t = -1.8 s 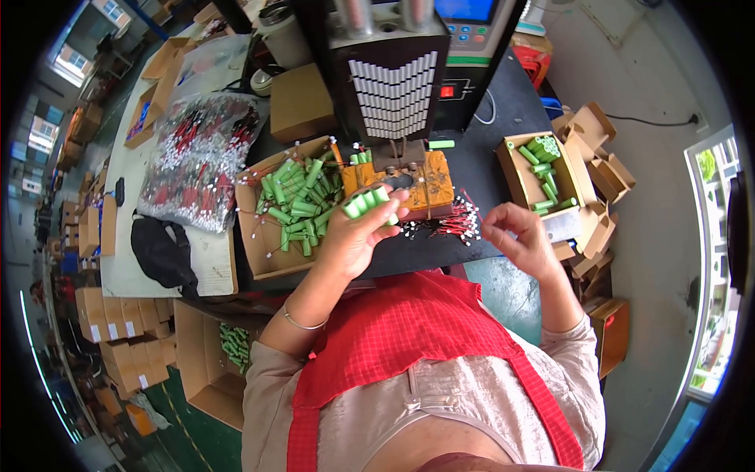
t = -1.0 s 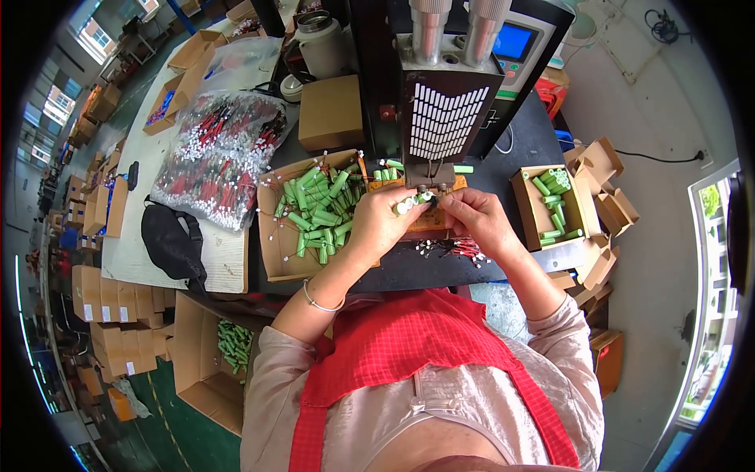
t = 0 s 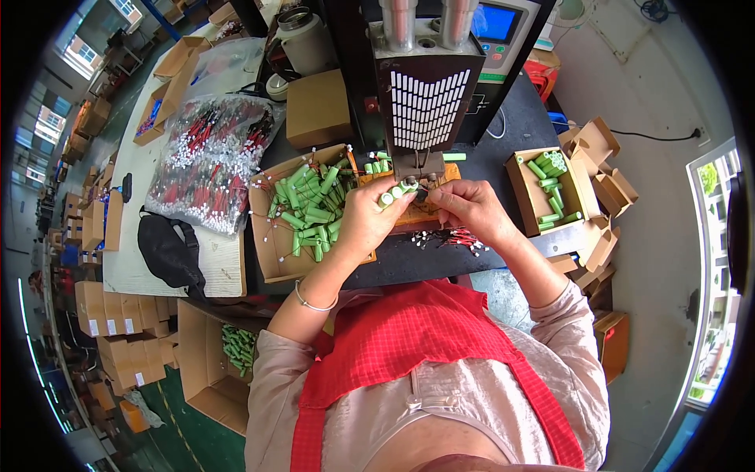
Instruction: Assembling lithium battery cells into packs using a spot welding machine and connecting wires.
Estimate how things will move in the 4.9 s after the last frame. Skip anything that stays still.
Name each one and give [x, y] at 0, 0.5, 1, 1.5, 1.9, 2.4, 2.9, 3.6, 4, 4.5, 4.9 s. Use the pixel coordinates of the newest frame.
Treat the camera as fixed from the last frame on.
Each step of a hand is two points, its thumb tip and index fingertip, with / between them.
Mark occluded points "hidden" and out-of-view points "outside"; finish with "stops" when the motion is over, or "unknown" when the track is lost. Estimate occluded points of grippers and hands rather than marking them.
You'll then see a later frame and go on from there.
bunch of green battery cells: [398, 192] [399, 196] [301, 195] [349, 209] [401, 209] [400, 204] [405, 194] [391, 195] [396, 191] [304, 187] [269, 218]
single green battery cell with lead: [454, 157] [454, 157] [454, 157] [454, 157] [454, 157] [454, 157] [454, 157] [454, 157] [454, 157] [457, 157] [512, 161]
red and black connector wire: hidden hidden hidden [495, 199] [486, 234] [442, 221] [437, 214] [429, 203] [424, 186] hidden hidden
left hand: [411, 200]/[406, 184] [412, 198]/[409, 184] [321, 190]/[317, 176] [372, 213]/[372, 194] [424, 215]/[421, 195] [421, 211]/[417, 195] [417, 198]/[412, 188] [411, 203]/[405, 191] [406, 196]/[403, 187] [322, 186]/[317, 174] [281, 212]/[280, 203]
right hand: [435, 194]/[432, 205] [429, 191]/[427, 204] [487, 224]/[482, 215] [510, 211]/[511, 207] [494, 239]/[491, 240] [446, 206]/[442, 209] [432, 187]/[433, 197] [437, 206]/[433, 206] [427, 195]/[426, 190] [461, 165]/[457, 152] [503, 174]/[508, 165]

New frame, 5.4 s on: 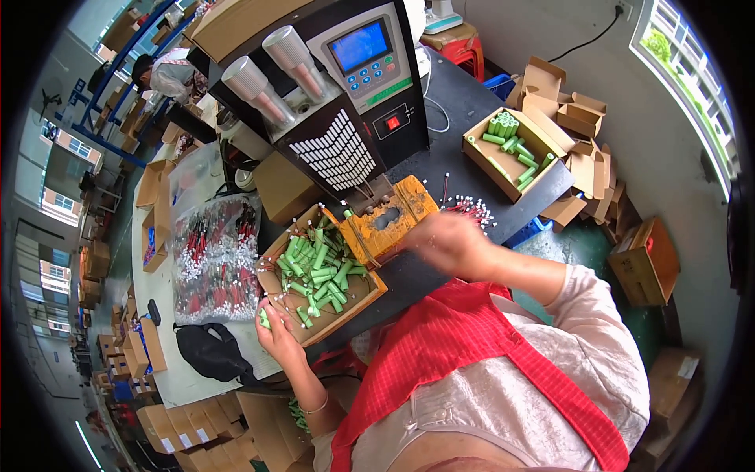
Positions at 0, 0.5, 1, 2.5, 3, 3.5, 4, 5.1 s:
bunch of green battery cells: [265, 319] [417, 319] [401, 253] [376, 227] [378, 224] [370, 224] [311, 265] [399, 237]
red and black connector wire: hidden hidden [450, 234] [406, 215] [400, 217] [389, 208] hidden hidden
left hand: [267, 309]/[265, 299] [429, 322]/[430, 310] [420, 258]/[407, 232] [388, 223]/[381, 218] [387, 225]/[381, 217] [379, 222]/[375, 214] [321, 263]/[315, 252] [413, 241]/[406, 224]
right hand: [418, 246]/[412, 238] [457, 182]/[454, 179] [471, 251]/[469, 248] [409, 214]/[409, 221] [398, 213]/[406, 225] [391, 206]/[395, 220] [471, 200]/[459, 196] [451, 259]/[446, 254]

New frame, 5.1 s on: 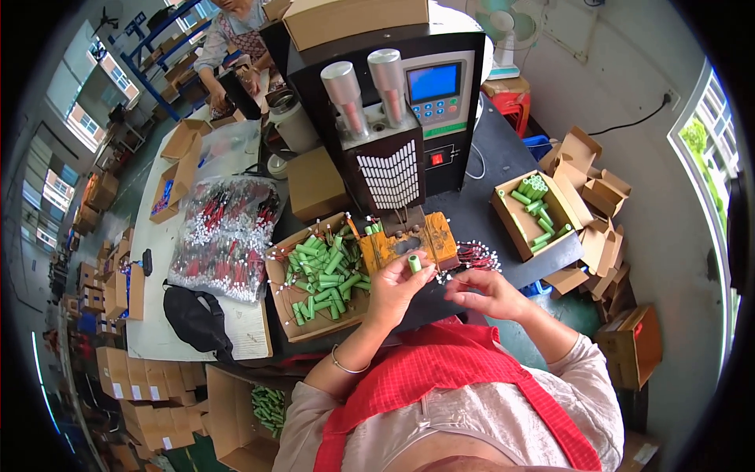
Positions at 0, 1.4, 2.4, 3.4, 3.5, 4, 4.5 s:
bunch of green battery cells: [414, 263] [403, 244] [406, 239] hidden hidden hidden hidden
red and black connector wire: [447, 278] [429, 249] [424, 246] hidden hidden hidden hidden
left hand: [426, 271]/[424, 253] [408, 252]/[404, 241] [407, 246]/[404, 236] [522, 273]/[534, 250] [522, 271]/[533, 250] [521, 267]/[528, 251] [522, 271]/[529, 255]
right hand: [456, 296]/[452, 291] [434, 246]/[429, 247] [420, 242]/[419, 244] [529, 190]/[536, 178] [528, 192]/[534, 179] [527, 188]/[533, 178] [530, 190]/[536, 185]

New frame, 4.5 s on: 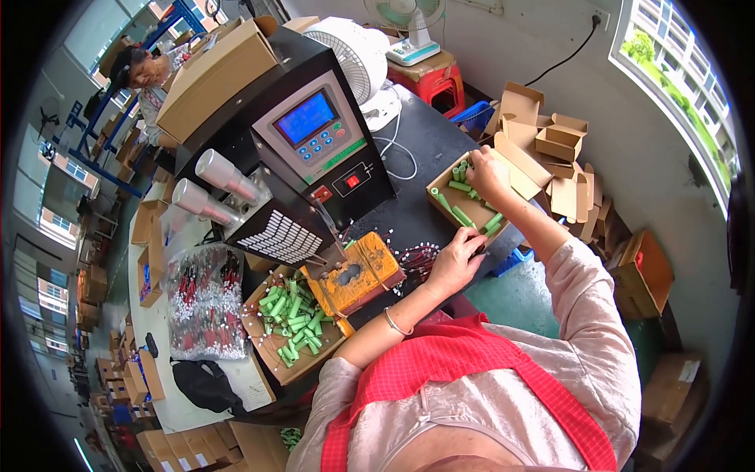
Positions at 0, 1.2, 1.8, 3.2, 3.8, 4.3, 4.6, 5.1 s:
bunch of green battery cells: hidden [460, 266] [455, 271] [434, 279] [433, 296] [428, 315] [428, 318] [386, 297]
left hand: [482, 257]/[484, 240] [469, 267]/[472, 257] [461, 269]/[465, 264] [441, 278]/[441, 264] [442, 294]/[443, 279] [442, 320]/[447, 306] [441, 315]/[445, 310] [404, 294]/[403, 280]
right hand: [471, 170]/[476, 163] [479, 177]/[477, 169] [474, 172]/[478, 167] [464, 195]/[461, 191] [448, 244]/[442, 241] [428, 244]/[433, 240] [426, 244]/[429, 244] [436, 252]/[437, 250]

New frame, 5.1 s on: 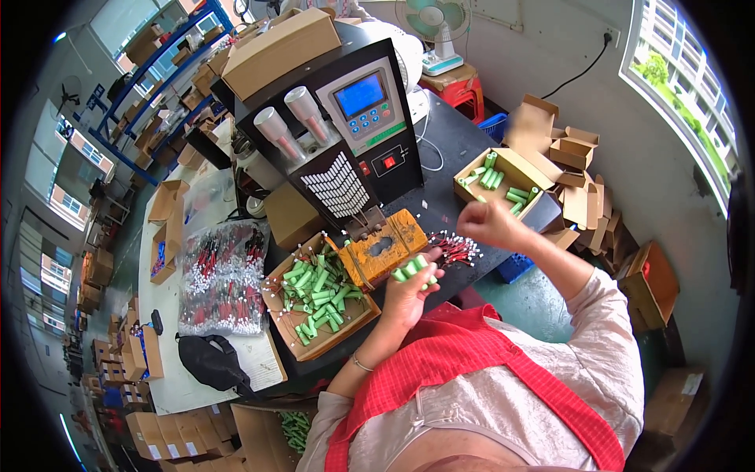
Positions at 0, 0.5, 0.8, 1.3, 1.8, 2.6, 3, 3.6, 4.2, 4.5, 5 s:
bunch of green battery cells: [413, 271] [396, 278] [381, 283] [354, 280] [359, 268] [372, 257] [373, 250] [374, 252] [372, 252] stops
red and black connector wire: hidden [423, 276] [415, 277] [403, 265] [395, 254] [392, 247] [388, 239] [391, 244] [390, 240] [390, 243] [398, 236]
left hand: [431, 269]/[429, 256] [417, 277]/[413, 268] [403, 281]/[400, 272] [374, 275]/[365, 264] [379, 262]/[366, 254] [385, 255]/[374, 244] stops
right hand: [461, 231]/[462, 231] [428, 284]/[417, 281] [417, 283]/[412, 286] [408, 269]/[405, 271] [390, 262]/[389, 259] [394, 244]/[398, 253] [391, 240]/[396, 248] [391, 246]/[396, 254] [390, 244]/[393, 252] [391, 245]/[393, 251] [404, 236]/[406, 244]

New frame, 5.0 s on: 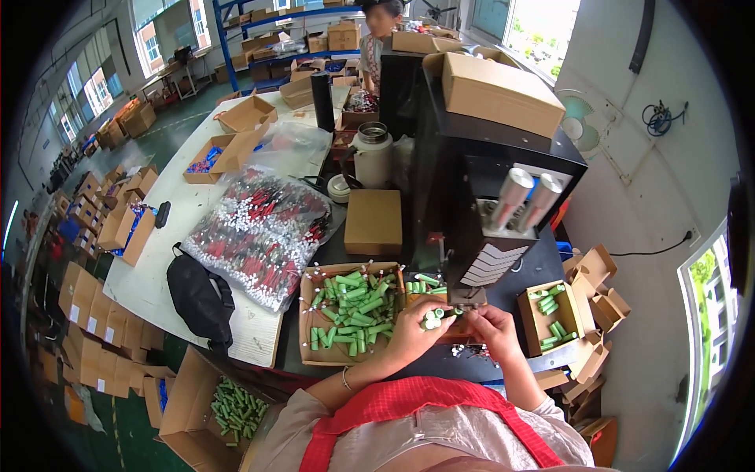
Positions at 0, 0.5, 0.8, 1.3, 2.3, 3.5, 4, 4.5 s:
bunch of green battery cells: [436, 317] [426, 336] [425, 343] [422, 333] [437, 314] [394, 318] [438, 330] [439, 330]
red and black connector wire: [466, 312] [444, 353] [444, 364] [464, 359] [468, 320] hidden hidden hidden
left hand: [452, 320]/[447, 309] [434, 329]/[445, 329] [437, 341]/[441, 332] [435, 331]/[440, 324] [450, 314]/[448, 303] [414, 325]/[413, 309] [460, 338]/[459, 323] [461, 340]/[458, 325]
right hand: [472, 316]/[468, 322] [445, 358]/[442, 351] [444, 371]/[441, 365] [466, 367]/[462, 359] [462, 316]/[466, 310] [491, 322]/[493, 321] [511, 314]/[510, 315] [514, 319]/[514, 302]

